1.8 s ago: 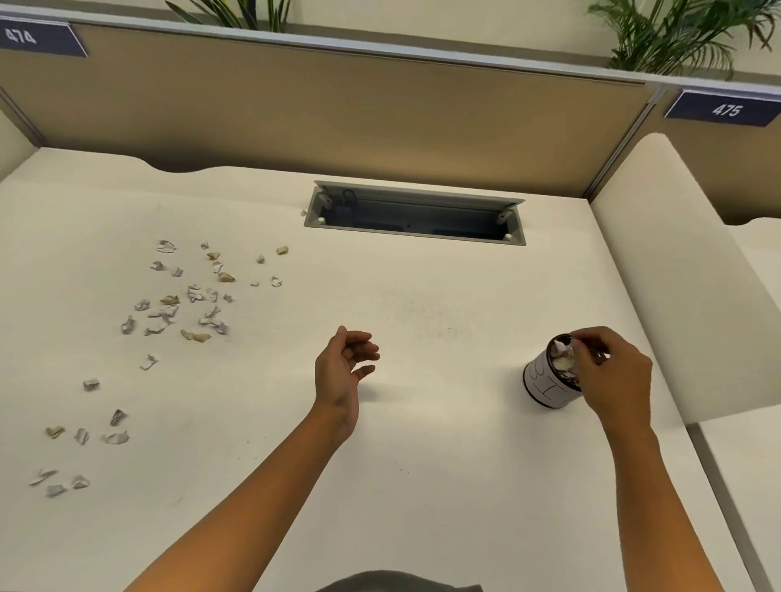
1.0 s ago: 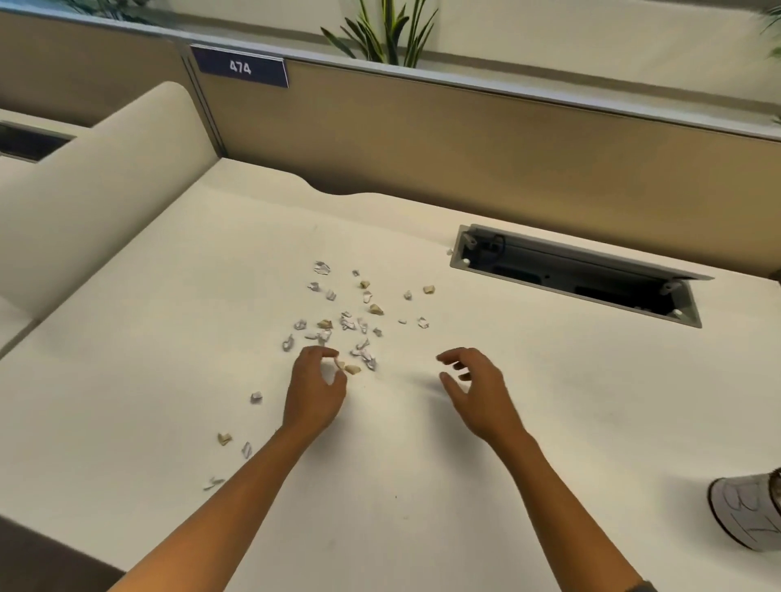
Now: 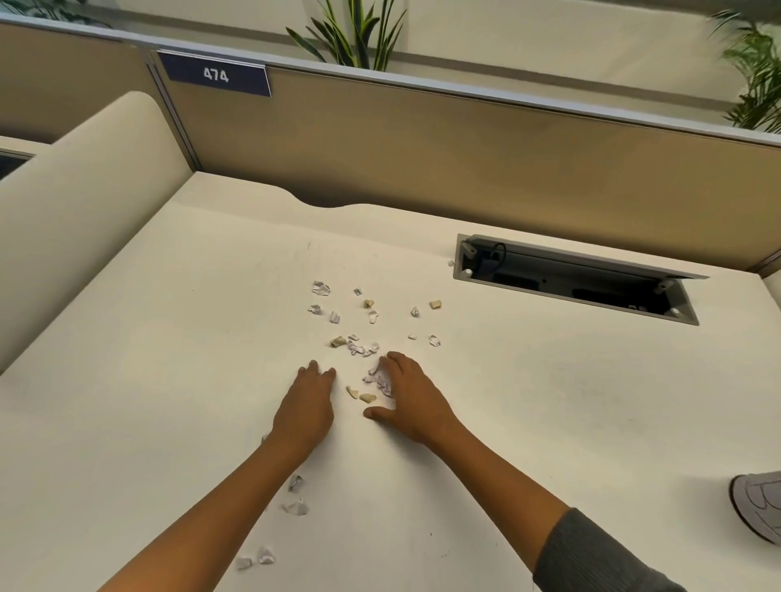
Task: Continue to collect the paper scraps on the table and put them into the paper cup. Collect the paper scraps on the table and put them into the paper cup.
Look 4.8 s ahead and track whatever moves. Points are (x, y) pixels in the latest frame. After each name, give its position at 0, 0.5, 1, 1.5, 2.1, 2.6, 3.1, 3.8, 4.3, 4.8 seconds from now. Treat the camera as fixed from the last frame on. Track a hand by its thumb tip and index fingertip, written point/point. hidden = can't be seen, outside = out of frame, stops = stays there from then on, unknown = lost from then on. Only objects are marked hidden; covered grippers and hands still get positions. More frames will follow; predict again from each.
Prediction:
handful of crumpled paper scraps: (370, 386) (357, 390) (348, 386) (348, 381) (333, 378) (325, 390) (367, 404) (492, 427) (568, 448) outside
left hand: (315, 391)/(329, 377) (327, 388)/(335, 381) (341, 369)/(358, 373) (347, 364)/(356, 367) (332, 359)/(341, 363) (327, 368)/(336, 363) (368, 383)/(378, 380) (476, 396)/(506, 407) (555, 403)/(593, 402) (576, 478)/(532, 417)
right hand: (367, 409)/(383, 358) (395, 388)/(392, 388) (364, 378)/(364, 374) (413, 326)/(410, 314) (398, 341)/(402, 323) (371, 401)/(365, 397) (413, 404)/(408, 400) (504, 416)/(506, 415) (564, 423)/(565, 414) outside

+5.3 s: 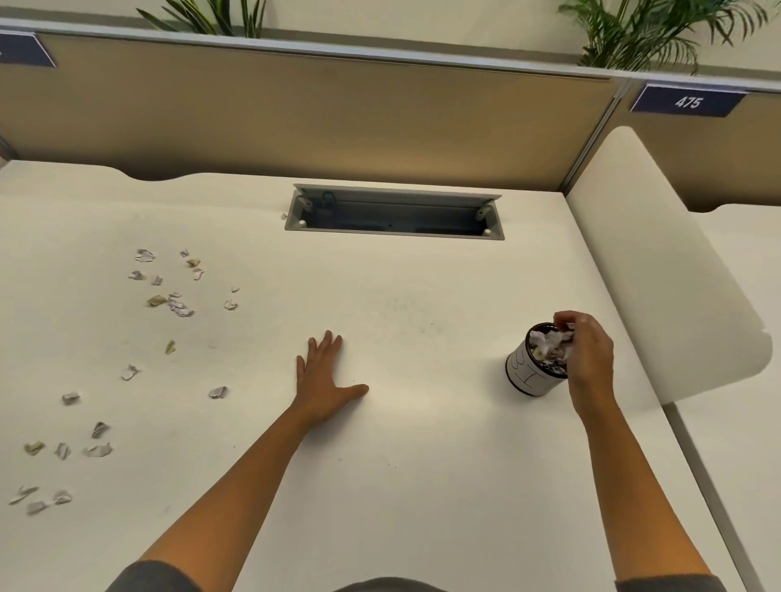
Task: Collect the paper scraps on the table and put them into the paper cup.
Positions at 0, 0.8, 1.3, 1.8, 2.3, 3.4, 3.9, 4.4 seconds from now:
handful of crumpled paper scraps: (63, 458) (63, 458) (63, 458) (63, 458) (57, 450) (11, 460) (41, 422) (92, 400)
left hand: (364, 384)/(336, 335) (361, 386)/(337, 338) (324, 387)/(322, 352) (167, 399)/(157, 370) (81, 472)/(39, 460) outside (49, 410)/(53, 404) (99, 387)/(120, 375)
right hand: (577, 324)/(552, 317) (548, 352)/(541, 343) (509, 316)/(501, 309) (324, 351)/(310, 350) (181, 397)/(166, 400) (66, 447)/(40, 453) (141, 431)/(140, 441) (103, 385)/(82, 389)

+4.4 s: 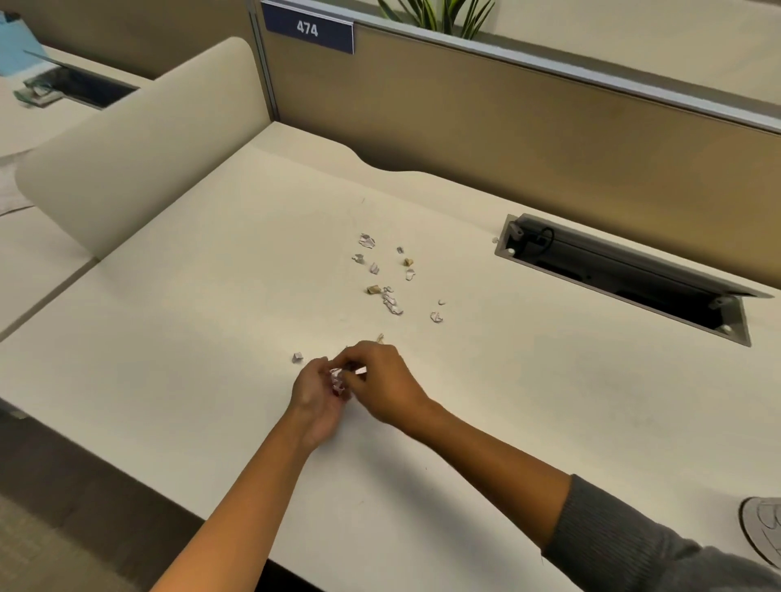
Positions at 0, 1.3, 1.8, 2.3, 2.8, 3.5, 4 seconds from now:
handful of crumpled paper scraps: (338, 380) (282, 366) (349, 369) (394, 377) (362, 356) (363, 358) (398, 375)
left hand: (333, 363)/(355, 361) (278, 344)/(292, 342) (347, 346)/(363, 349) (387, 347)/(410, 353) (360, 335)/(374, 335) (364, 338)/(376, 338) (399, 354)/(412, 356)
right hand: (350, 370)/(332, 366) (348, 389)/(340, 387) (429, 408)/(415, 407) (399, 368)/(390, 362) (407, 302)/(392, 292) (411, 336)/(400, 327) (451, 368)/(448, 361)

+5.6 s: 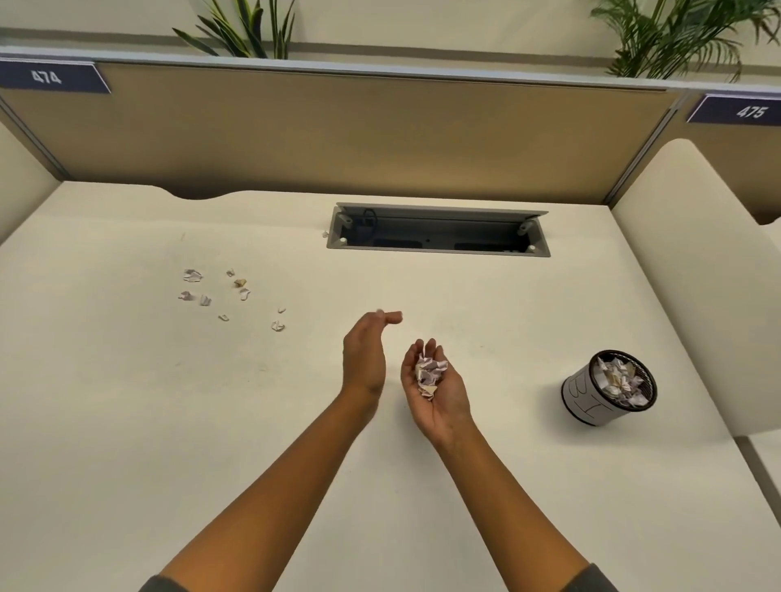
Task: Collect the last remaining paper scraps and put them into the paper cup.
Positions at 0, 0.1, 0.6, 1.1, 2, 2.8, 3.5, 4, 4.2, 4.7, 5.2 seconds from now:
handful of crumpled paper scraps: (428, 373) (451, 373) (650, 362) (613, 373) hidden hidden hidden hidden hidden hidden hidden
handful of crumpled paper scraps: (217, 290) (217, 290) (217, 290) (217, 290) (217, 290) (217, 290) (224, 291) (233, 321) (237, 322) (233, 320) (229, 334)
left hand: (383, 317)/(407, 322) (388, 342)/(397, 334) (399, 395)/(380, 351) (396, 397)/(380, 352) (346, 388)/(352, 352) (214, 342)/(206, 308) (209, 302)/(189, 276) (202, 289)/(195, 264) (200, 286)/(198, 270) (211, 329)/(218, 302) (187, 346)/(198, 356)
right hand: (427, 357)/(425, 345) (462, 346)/(456, 341) (680, 330)/(647, 333) (635, 344)/(605, 348) (556, 333)/(587, 308) (319, 327)/(331, 299) (227, 333)/(253, 291) (230, 285)/(226, 263) (241, 288)/(227, 271) (238, 325)/(240, 307) (268, 330)/(264, 338)

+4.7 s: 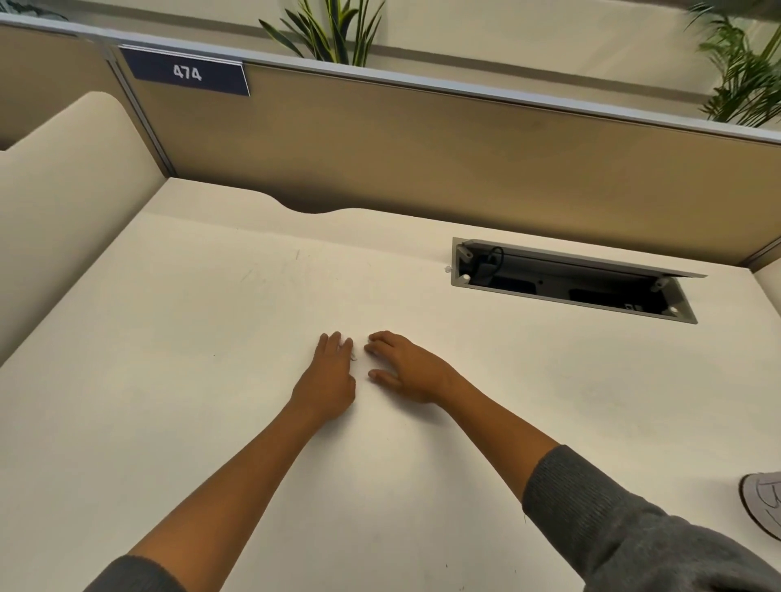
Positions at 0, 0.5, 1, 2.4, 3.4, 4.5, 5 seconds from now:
handful of crumpled paper scraps: (354, 356) (357, 378) (389, 409) (331, 433) (388, 455) (360, 476) (419, 476)
left hand: (343, 371)/(347, 339) (327, 392)/(340, 406) (370, 409)/(372, 396) (326, 409)/(333, 416) (375, 426)/(395, 427) (348, 450)/(371, 448) (408, 446)/(429, 448)
right hand: (374, 370)/(370, 347) (407, 381)/(399, 387) (410, 400)/(403, 389) (402, 399)/(371, 388) (403, 446)/(394, 442) (447, 469)/(434, 459) (504, 472)/(489, 475)

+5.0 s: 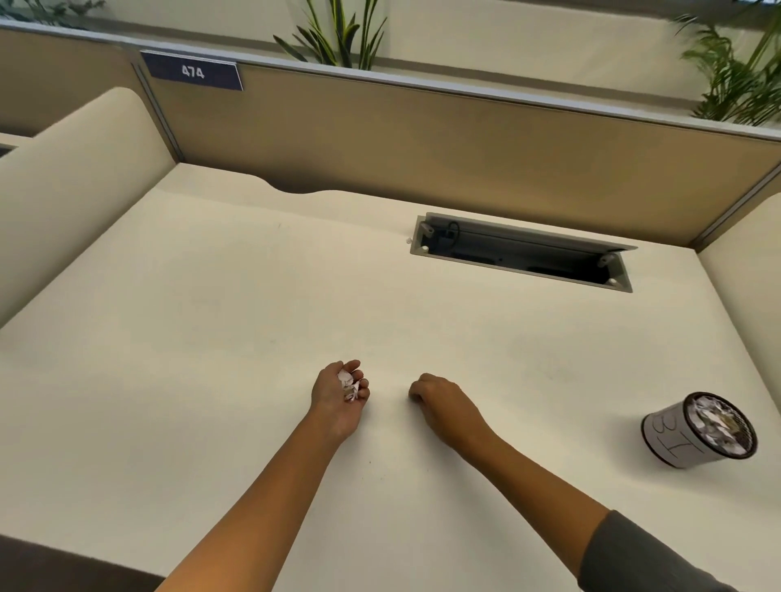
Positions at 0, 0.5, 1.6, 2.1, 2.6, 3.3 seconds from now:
handful of crumpled paper scraps: (349, 386) (424, 394) (619, 417) outside (741, 418) (741, 418)
left hand: (346, 367)/(360, 366) (406, 363)/(424, 369) (513, 391)/(491, 363) (521, 436)/(481, 367) stops
right hand: (429, 395)/(417, 399) (433, 391)/(433, 385) (613, 393)/(611, 383) outside (764, 402)/(729, 384) (714, 432)/(695, 420)

